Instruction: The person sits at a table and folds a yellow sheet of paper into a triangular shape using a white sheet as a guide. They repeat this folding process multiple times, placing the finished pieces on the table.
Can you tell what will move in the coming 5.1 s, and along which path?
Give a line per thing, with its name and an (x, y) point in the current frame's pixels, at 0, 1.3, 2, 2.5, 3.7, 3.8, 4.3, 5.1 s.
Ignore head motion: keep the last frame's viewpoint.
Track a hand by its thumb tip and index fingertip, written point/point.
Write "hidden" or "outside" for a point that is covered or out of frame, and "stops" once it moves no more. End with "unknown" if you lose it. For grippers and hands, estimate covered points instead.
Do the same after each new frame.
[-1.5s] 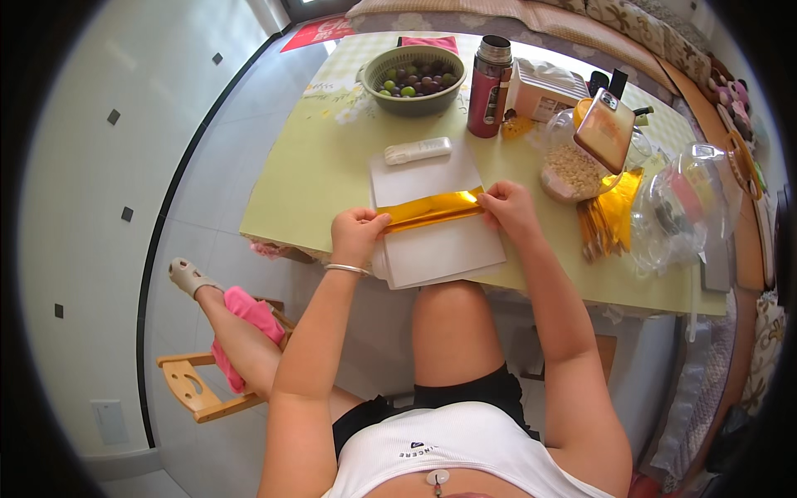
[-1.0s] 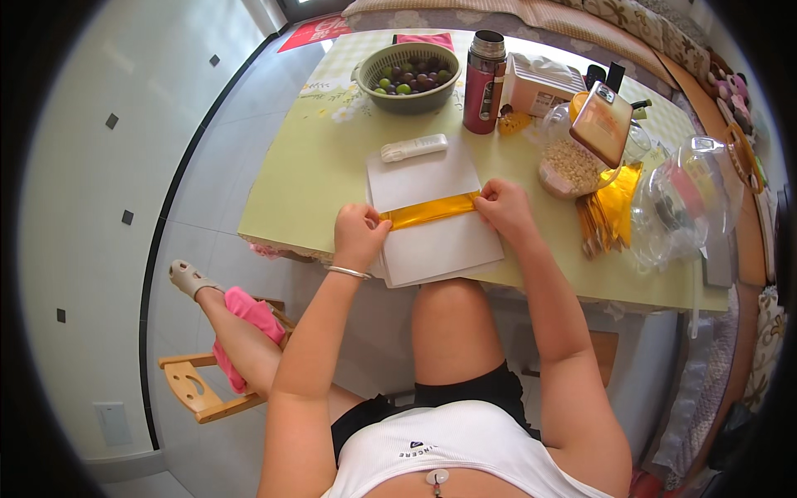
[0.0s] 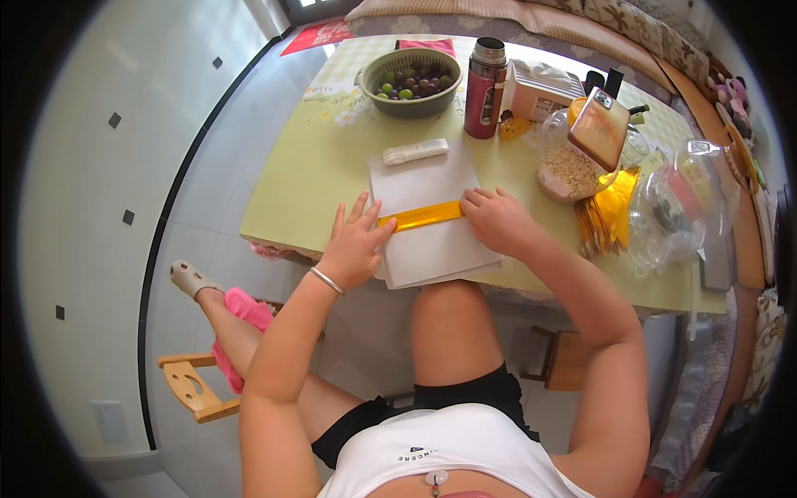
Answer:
gold foil paper sheet with white back: (425, 209) (430, 236) (427, 228) (431, 236) (426, 223) (427, 224) (418, 222) (426, 221)
left hand: (373, 246)/(390, 222) (396, 225)/(410, 230) (408, 274)/(404, 265) (406, 253)/(397, 246) (448, 281)/(422, 232) (448, 281)/(423, 231) (450, 289)/(431, 235) (442, 286)/(415, 227)
right hand: (475, 221)/(467, 205) (477, 239)/(471, 190) (462, 254)/(462, 251) (460, 227)/(459, 221) (464, 208)/(474, 207) (464, 209)/(473, 207) (427, 257)/(425, 217) (455, 252)/(462, 207)

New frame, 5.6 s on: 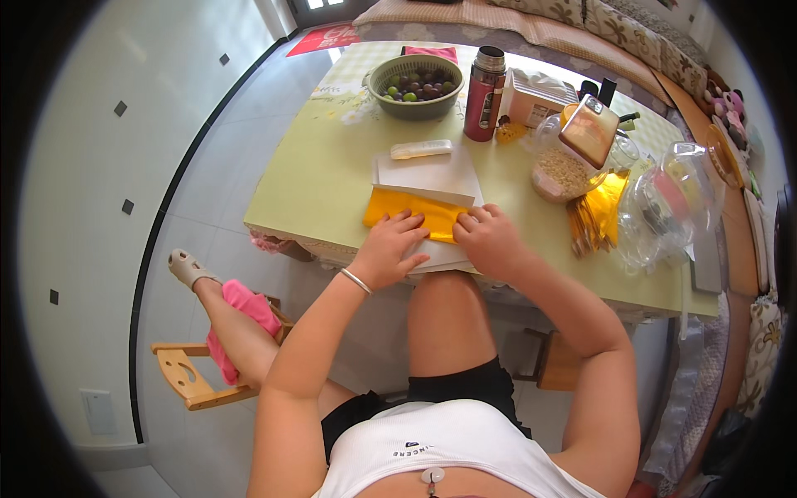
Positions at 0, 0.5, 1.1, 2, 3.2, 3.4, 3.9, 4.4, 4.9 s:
gold foil paper sheet with white back: (423, 212) (422, 200) (420, 201) (417, 201) (430, 223) (429, 224) (429, 223) (428, 220) (427, 228)
left hand: (426, 258)/(425, 230) (430, 226)/(426, 229) (427, 223)/(418, 228) (420, 229)/(413, 225) (403, 246)/(397, 244) (402, 239)/(394, 241) (405, 234)/(394, 241) (406, 243)/(404, 234) (414, 236)/(404, 223)
right hand: (468, 240)/(465, 230) (461, 220)/(462, 216) (453, 210)/(458, 192) (422, 271)/(426, 215) (434, 252)/(443, 249) (435, 247)/(445, 247) (435, 241)/(442, 238) (435, 241)/(425, 226) (442, 236)/(429, 209)

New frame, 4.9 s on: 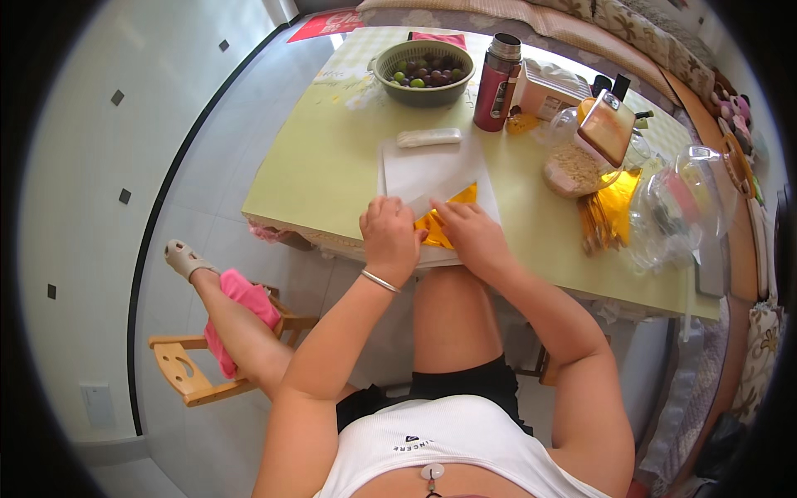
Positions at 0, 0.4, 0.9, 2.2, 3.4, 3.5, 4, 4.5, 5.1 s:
gold foil paper sheet with white back: (435, 220) (453, 222) (446, 225) (394, 264) (285, 395) (289, 399) (300, 402) (302, 395) (326, 384)
left hand: (420, 228)/(410, 215) (431, 227)/(427, 210) (449, 268)/(439, 227) (353, 280)/(346, 275) (276, 403)/(265, 396) (279, 407)/(265, 397) (286, 409)/(285, 407) (287, 404)/(285, 400) (307, 396)/(305, 390)
right hand: (450, 229)/(437, 201) (460, 198)/(435, 177) (461, 226)/(451, 191) (442, 263)/(452, 240) (334, 368)/(326, 361) (337, 372)/(331, 367) (338, 378)/(336, 379) (344, 374)/(341, 373) (361, 361)/(359, 362)

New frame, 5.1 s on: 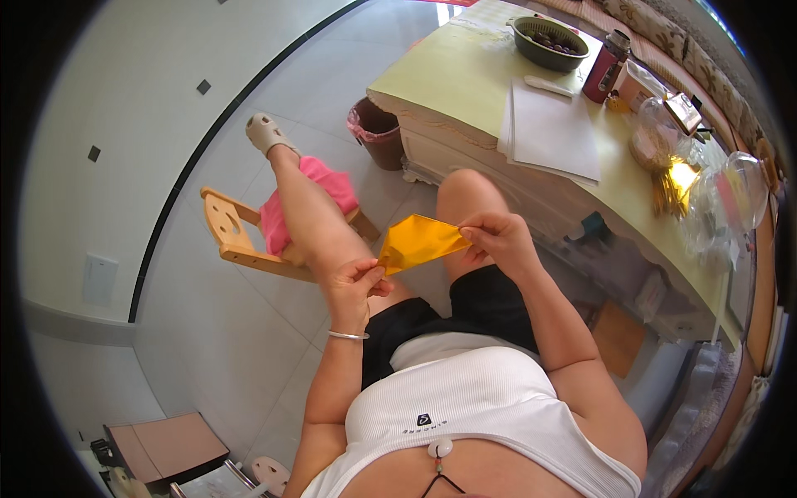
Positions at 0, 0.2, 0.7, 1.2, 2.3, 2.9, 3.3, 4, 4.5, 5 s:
gold foil paper sheet with white back: (421, 243) (426, 241) (448, 220) (457, 218) (682, 182) (678, 176) stops
left hand: (378, 269)/(379, 262) (390, 266)/(389, 260) (411, 252)/(409, 246) (422, 249)/(420, 243) (386, 218)/(386, 215) (383, 235)/(384, 233) (387, 236)/(387, 234) (408, 194)/(409, 191) (508, 136)/(515, 121) (508, 127)/(499, 129)
right hand: (464, 230)/(460, 232) (471, 223)/(466, 225) (493, 209)/(488, 209) (504, 202)/(498, 202) (684, 197)/(694, 190) (680, 185)/(685, 190) (614, 173)/(618, 170) (564, 177)/(564, 168) (569, 155)/(567, 155) (584, 145)/(586, 150)

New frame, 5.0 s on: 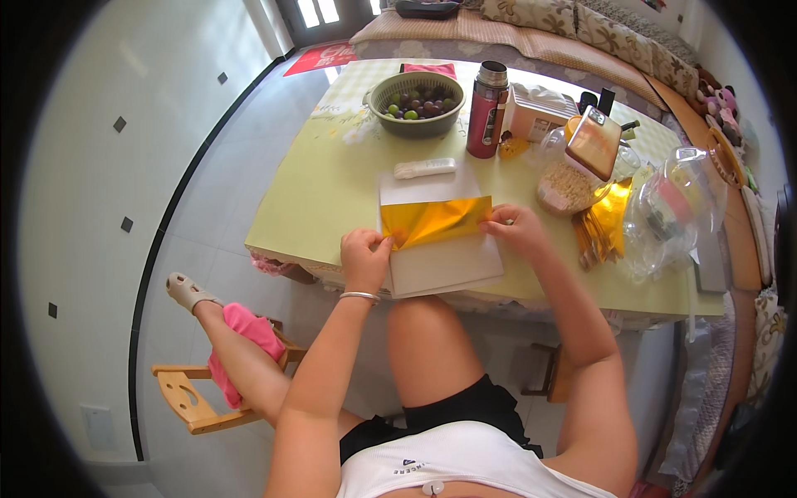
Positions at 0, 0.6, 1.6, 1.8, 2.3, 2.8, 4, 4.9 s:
gold foil paper sheet with white back: (435, 217) (431, 215) (432, 210) (432, 215) (432, 220) (432, 223) (440, 237) (442, 238)
left hand: (391, 240)/(383, 244) (391, 233)/(381, 246) (426, 275)/(433, 233) (403, 267)/(403, 230) (398, 230)/(387, 197) (388, 223)/(389, 217) (397, 242)/(391, 241) (404, 253)/(395, 261)
right hand: (482, 225)/(487, 226) (479, 219)/(490, 227) (442, 268)/(447, 224) (465, 266)/(470, 225) (473, 211)/(474, 192) (478, 204)/(475, 201) (490, 227)/(493, 234) (493, 231)/(496, 238)

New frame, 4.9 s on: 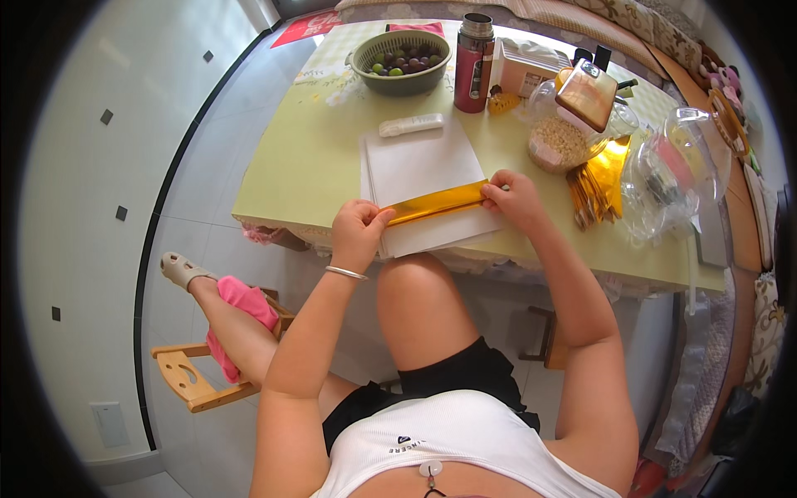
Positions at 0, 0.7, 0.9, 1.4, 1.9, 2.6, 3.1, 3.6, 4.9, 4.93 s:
left hand: (390, 212)/(381, 220) (393, 224)/(382, 223) (397, 219)/(404, 193) (408, 226)/(441, 209) (405, 229)/(443, 214) (362, 230)/(392, 206) (443, 269)/(414, 208) (422, 252)/(395, 209) (430, 254)/(427, 238) (426, 250)/(423, 236)
right hand: (483, 187)/(486, 194) (487, 195)/(490, 197) (487, 196)/(491, 198) (490, 203)/(495, 204) (491, 208)/(498, 200) (442, 267)/(447, 208) (462, 246)/(470, 202) (492, 221)/(480, 200) (460, 241)/(463, 238) (457, 240)/(461, 237)

